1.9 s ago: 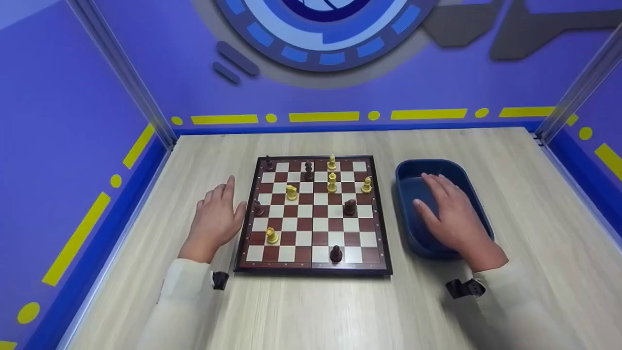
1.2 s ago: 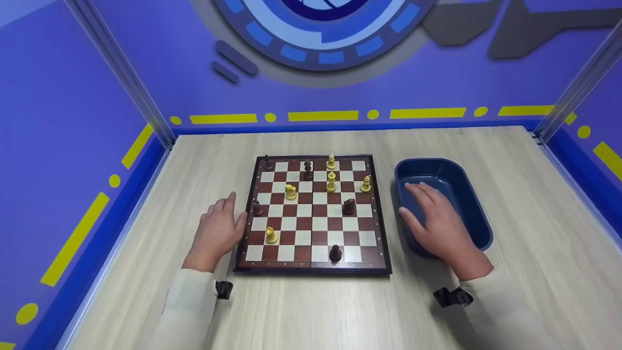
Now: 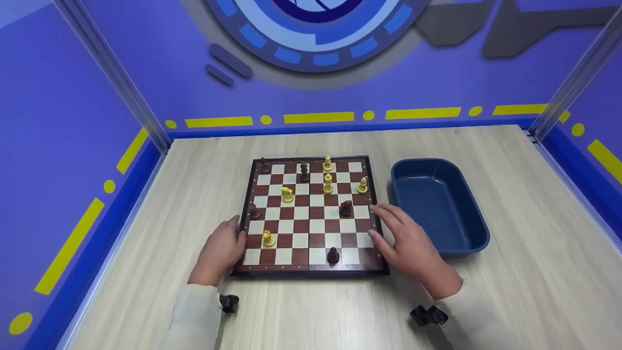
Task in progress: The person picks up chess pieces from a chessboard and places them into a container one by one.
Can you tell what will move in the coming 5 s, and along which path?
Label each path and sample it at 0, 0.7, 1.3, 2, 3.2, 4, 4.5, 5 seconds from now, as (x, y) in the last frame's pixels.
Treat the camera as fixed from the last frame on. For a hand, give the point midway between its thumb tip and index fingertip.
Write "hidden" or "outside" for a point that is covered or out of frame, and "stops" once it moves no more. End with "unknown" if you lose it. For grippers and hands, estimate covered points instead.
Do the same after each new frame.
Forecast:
tall dark brown chess piece: (332, 256) (332, 256) (332, 256) (332, 256) (344, 238) (378, 210) (393, 204) (409, 203)
right hand: (373, 223) (351, 230) (337, 245) (332, 256) (346, 238) (378, 211) (398, 202) (412, 199)

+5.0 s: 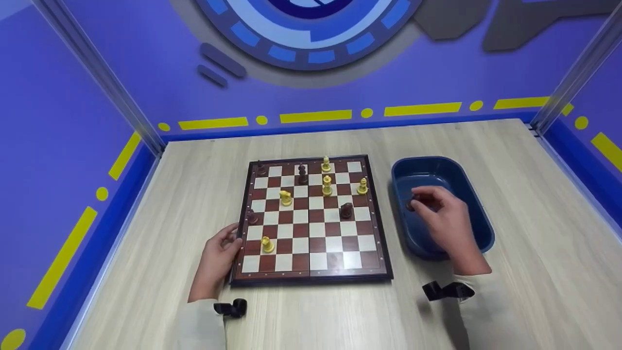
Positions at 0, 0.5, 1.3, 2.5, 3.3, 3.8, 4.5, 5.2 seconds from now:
tall dark brown chess piece: (411, 205) (413, 210) hidden (464, 231) stops
right hand: (414, 201) (416, 206) (417, 204) (398, 204) (378, 203) (369, 204) (357, 205) (350, 207)

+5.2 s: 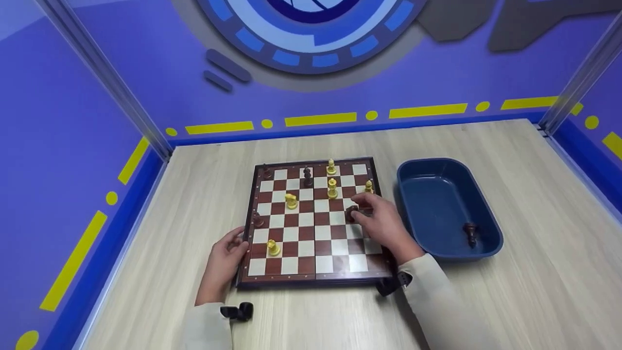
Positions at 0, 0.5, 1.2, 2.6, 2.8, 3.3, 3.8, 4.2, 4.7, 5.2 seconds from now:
dark brown chess knight: (351, 213) (351, 213) (352, 213) (359, 209) (361, 207) (369, 206) (378, 204) (387, 202) (399, 200) (410, 198)
right hand: (355, 210) (353, 212) (353, 213) (362, 206) (364, 205) (371, 202) (381, 201) (390, 198) (403, 195) (415, 194)

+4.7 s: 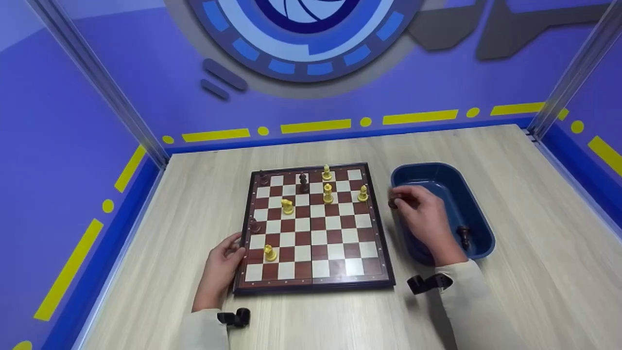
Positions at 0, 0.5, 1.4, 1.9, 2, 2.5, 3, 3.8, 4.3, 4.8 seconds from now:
dark brown chess knight: (393, 203) (404, 202) (452, 220) stops
right hand: (397, 199) (409, 197) (408, 199) (405, 194) (404, 193) (396, 188) (384, 186) (369, 187) (364, 189) (363, 190)

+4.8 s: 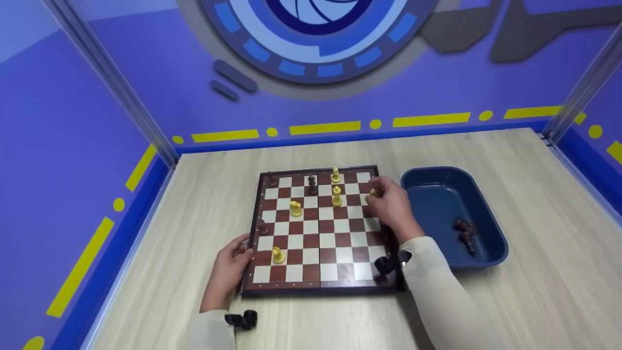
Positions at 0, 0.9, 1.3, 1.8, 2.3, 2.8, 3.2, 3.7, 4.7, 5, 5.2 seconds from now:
cream chess pawn: (372, 195) (372, 197) (372, 197) (373, 195) (376, 196) (381, 197) (386, 198) (395, 198) (415, 199) (419, 201) (420, 201)
right hand: (373, 193) (374, 196) (375, 194) (376, 193) (379, 193) (385, 195) (390, 195) (399, 196) (420, 196) stops

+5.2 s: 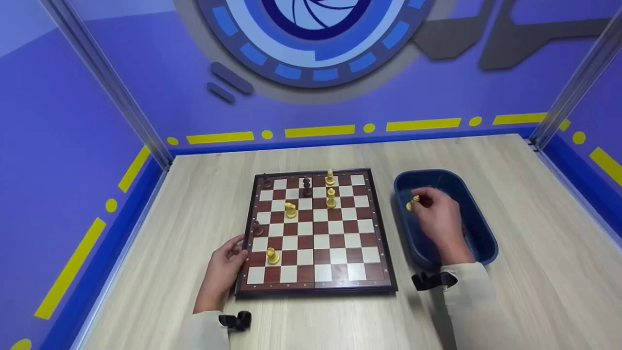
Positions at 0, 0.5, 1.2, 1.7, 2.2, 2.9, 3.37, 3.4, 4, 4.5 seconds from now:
cream chess pawn: (412, 203) hidden hidden (431, 223) stops
right hand: (416, 200) (414, 198) (398, 194) (385, 192) (375, 191) (362, 191) (356, 192) (356, 192) (346, 194) (338, 196)

